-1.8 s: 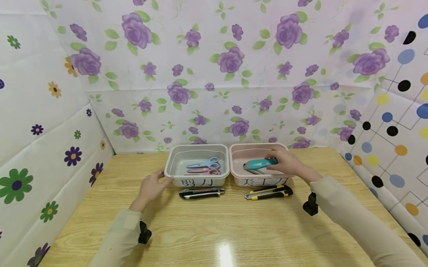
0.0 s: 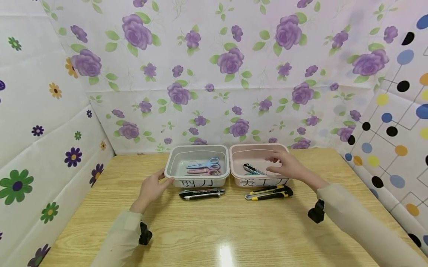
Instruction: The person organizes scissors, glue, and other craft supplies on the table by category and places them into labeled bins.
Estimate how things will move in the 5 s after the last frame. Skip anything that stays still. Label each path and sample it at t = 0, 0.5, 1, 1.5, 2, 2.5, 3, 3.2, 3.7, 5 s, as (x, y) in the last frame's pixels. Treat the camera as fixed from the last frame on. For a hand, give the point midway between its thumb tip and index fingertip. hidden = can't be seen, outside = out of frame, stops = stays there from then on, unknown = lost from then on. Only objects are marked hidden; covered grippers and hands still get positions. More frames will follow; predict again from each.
right hand: (261, 164) (270, 171) (280, 182) (285, 190) (285, 190) (281, 191) (281, 195) (281, 196) (278, 194) (273, 197)

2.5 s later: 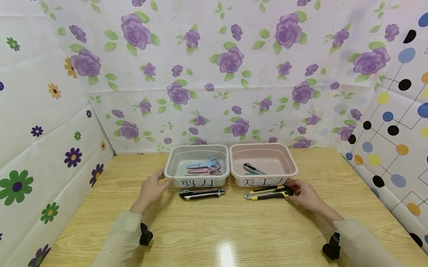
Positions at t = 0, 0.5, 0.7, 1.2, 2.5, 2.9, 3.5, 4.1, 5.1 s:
yellow and black utility knife: (270, 193) (268, 194) (268, 195) (268, 195) (268, 196) (269, 197) (267, 198) (266, 195) (262, 185)
right hand: (282, 191) (281, 194) (281, 195) (278, 194) (273, 197) (274, 197) (272, 197) (273, 195) (270, 185)

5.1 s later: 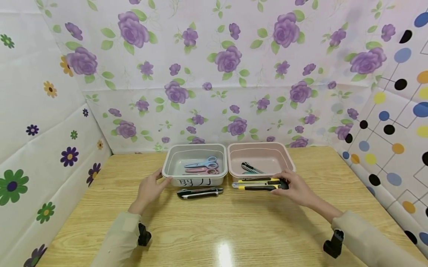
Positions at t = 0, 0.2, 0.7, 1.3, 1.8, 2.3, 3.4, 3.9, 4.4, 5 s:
yellow and black utility knife: (260, 184) (261, 180) (264, 174) (265, 166) (264, 164) (265, 164) (263, 165) stops
right hand: (267, 184) (268, 181) (270, 174) (271, 165) (269, 163) (269, 163) (266, 163) (266, 164) (264, 161) (252, 166)

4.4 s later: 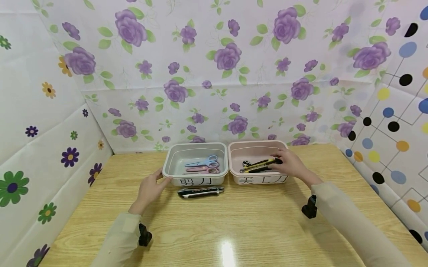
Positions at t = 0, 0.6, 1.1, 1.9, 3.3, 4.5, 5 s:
black and white utility knife: (201, 192) (201, 192) (201, 192) (201, 192) (201, 192) (213, 204) (223, 203)
right hand: (265, 160) (252, 165) (231, 183) (213, 190) (209, 192) (224, 202) (232, 200)

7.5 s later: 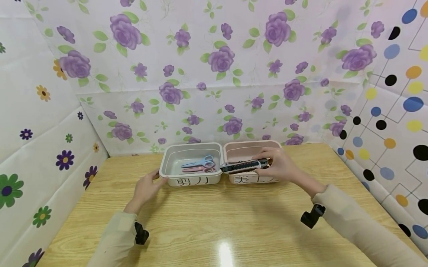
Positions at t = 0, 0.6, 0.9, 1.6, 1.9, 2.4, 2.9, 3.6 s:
black and white utility knife: (245, 165) (255, 159) (255, 160) (252, 161) (251, 163) stops
right hand: (250, 164) (257, 158) (257, 158) (254, 160) (254, 159) (257, 159) (257, 158) unknown

